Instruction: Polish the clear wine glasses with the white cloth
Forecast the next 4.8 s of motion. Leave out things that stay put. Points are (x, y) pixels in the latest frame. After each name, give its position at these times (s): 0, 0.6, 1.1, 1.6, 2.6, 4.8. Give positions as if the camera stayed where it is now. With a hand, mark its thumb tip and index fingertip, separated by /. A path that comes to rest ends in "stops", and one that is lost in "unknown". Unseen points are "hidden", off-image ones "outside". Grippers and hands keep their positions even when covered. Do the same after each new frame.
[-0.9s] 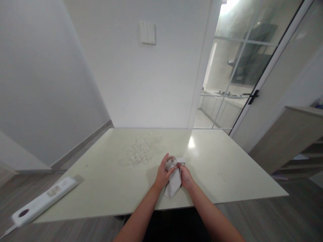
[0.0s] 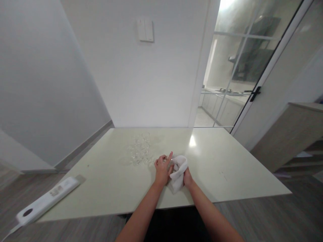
white cloth: (178, 173) (176, 178) (180, 168) (176, 182) (175, 188) (173, 172)
clear wine glass: (171, 163) (168, 163) (169, 163) (169, 163) (193, 142) (193, 144)
left hand: (172, 165)/(172, 153) (174, 167)/(178, 158) (172, 165)/(163, 153) (169, 163)/(167, 155) (199, 142)/(191, 135) (158, 158)/(146, 150)
right hand: (183, 163)/(176, 162) (179, 164)/(176, 161) (189, 158)/(180, 158) (173, 170)/(170, 168) (170, 168)/(168, 166) (184, 159)/(173, 161)

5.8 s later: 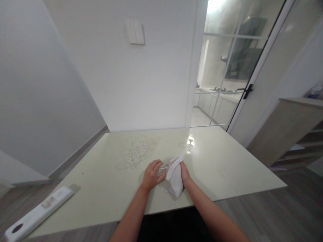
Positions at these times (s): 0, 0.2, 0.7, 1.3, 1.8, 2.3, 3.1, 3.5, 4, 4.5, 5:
left hand: (163, 169)/(163, 164) (159, 167)/(160, 169) (160, 167)/(161, 162) (158, 164)/(158, 169) (156, 163)/(157, 169) (155, 163)/(158, 169) (156, 163)/(159, 169) (161, 165)/(160, 167) (164, 170)/(162, 165) (154, 162)/(156, 169) (156, 162)/(156, 169)
right hand: (180, 160)/(174, 163) (176, 162)/(173, 162) (178, 161)/(176, 158) (174, 163)/(175, 159) (178, 161)/(174, 161) (177, 162)/(174, 160) (172, 167)/(174, 160) (177, 162)/(175, 162) (176, 162)/(176, 161) (175, 165)/(173, 164) (174, 165)/(174, 162)

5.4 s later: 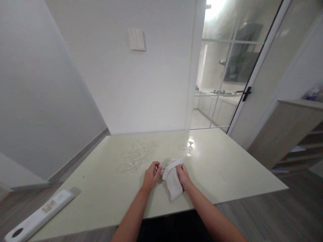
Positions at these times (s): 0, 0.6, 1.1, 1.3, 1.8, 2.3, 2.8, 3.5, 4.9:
white cloth: (173, 179) (173, 181) (172, 183) (172, 183) (172, 183) (173, 182) (174, 181) (176, 186) hidden
clear wine glass: (164, 169) (162, 170) (162, 170) (163, 170) (163, 170) (164, 169) (164, 170) (170, 175) (170, 174)
left hand: (160, 167)/(160, 167) (153, 163)/(156, 170) (154, 163)/(157, 170) (155, 163)/(157, 170) (155, 163)/(157, 170) (157, 165)/(158, 166) (153, 162)/(158, 168) (156, 165)/(159, 171) (156, 164)/(159, 171)
right hand: (176, 164)/(175, 163) (176, 164)/(172, 164) (171, 171)/(172, 164) (171, 171)/(172, 165) (171, 171)/(172, 164) (173, 167)/(174, 163) (173, 168)/(173, 165) (172, 175)/(171, 172) unknown

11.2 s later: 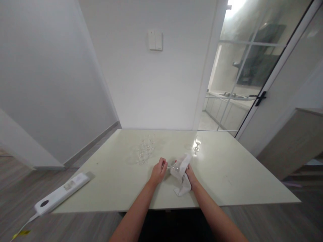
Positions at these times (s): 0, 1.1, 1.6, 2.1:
clear wine glass: (175, 168) (177, 173) (178, 170) (188, 161)
left hand: (167, 163)/(166, 166) (170, 167)/(168, 167) (170, 169)/(168, 169) (184, 170)/(186, 171)

